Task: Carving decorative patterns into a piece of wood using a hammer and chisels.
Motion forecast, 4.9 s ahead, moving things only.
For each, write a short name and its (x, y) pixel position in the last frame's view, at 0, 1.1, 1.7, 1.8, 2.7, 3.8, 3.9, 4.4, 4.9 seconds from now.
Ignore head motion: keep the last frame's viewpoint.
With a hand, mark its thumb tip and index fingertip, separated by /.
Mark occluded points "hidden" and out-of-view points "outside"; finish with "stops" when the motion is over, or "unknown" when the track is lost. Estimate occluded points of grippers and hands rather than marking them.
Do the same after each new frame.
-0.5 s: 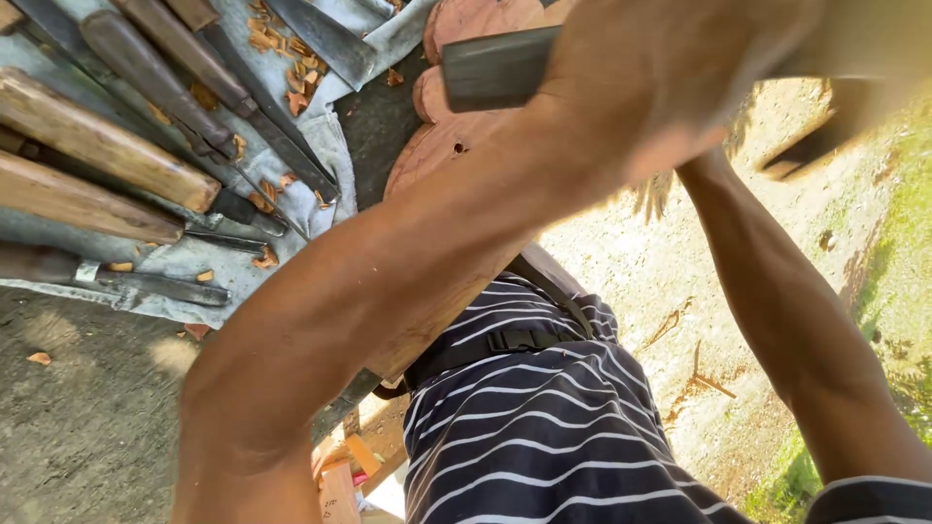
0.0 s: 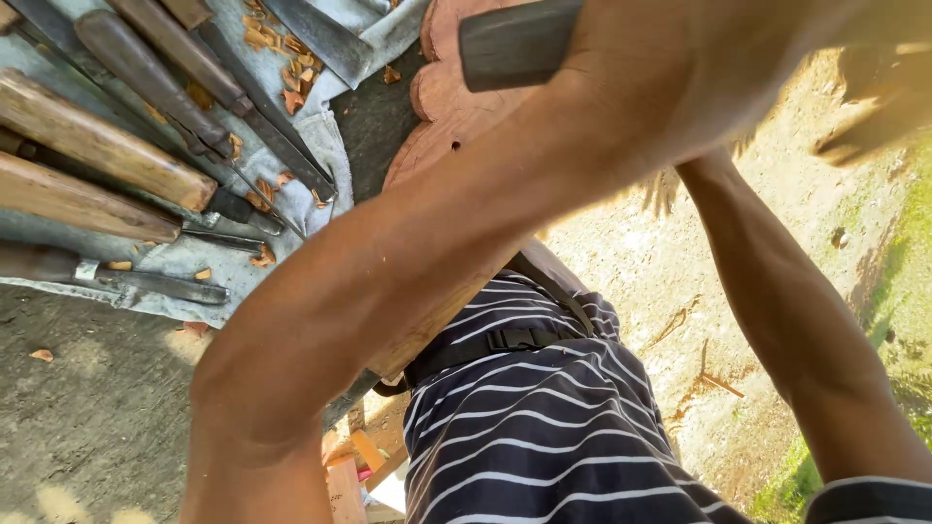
claw hammer: (670, 26) (599, 78) (553, 98) (530, 135) (487, 224) (498, 276) (503, 317) (500, 351) (500, 351)
wooden-handled chisel: hidden hidden outside outside outside (735, 83) (736, 67) (804, 51) outside
left hand: (659, 39)/outside (599, 50)/(603, 29) (528, 130)/(525, 94) (515, 175)/(495, 153) (490, 237)/(480, 241) (502, 272)/(475, 273) (506, 302)/(479, 304) (620, 151)/(551, 118) (782, 79)/outside
right hand: (643, 190)/(657, 182) (592, 44)/(599, 28) outside outside outside/(713, 2) (715, 123)/(688, 110) (718, 98)/(701, 87) (777, 71)/(764, 54) outside

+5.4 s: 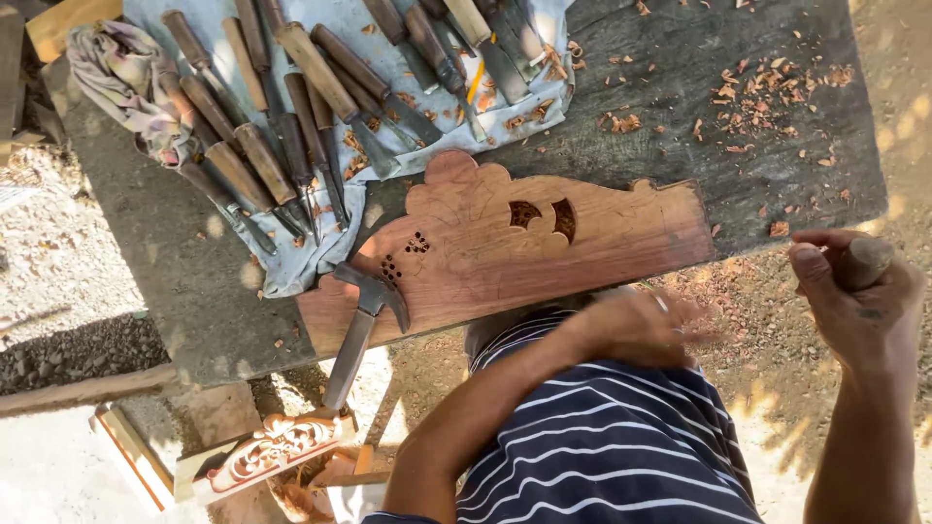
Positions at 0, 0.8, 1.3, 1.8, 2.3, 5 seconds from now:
claw hammer: (361, 325) (361, 325) (371, 329) (264, 347) (202, 345) (202, 345)
wooden-handled chisel: (856, 263) (694, 241) (560, 297) (519, 327) (699, 287) hidden
reddish scalloped wooden board: (499, 250) (499, 250) (499, 250) (499, 250) (485, 266) hidden
left hand: (674, 308)/(686, 258) (496, 335)/(494, 306) (386, 350)/(358, 321) (277, 353)/(265, 345) (303, 324)/(294, 311) (462, 269)/(421, 234)
right hand: (808, 248)/(809, 242) (653, 242)/(664, 232) (528, 298)/(540, 284) (491, 329)/(509, 314) (656, 283)/(683, 279) unknown

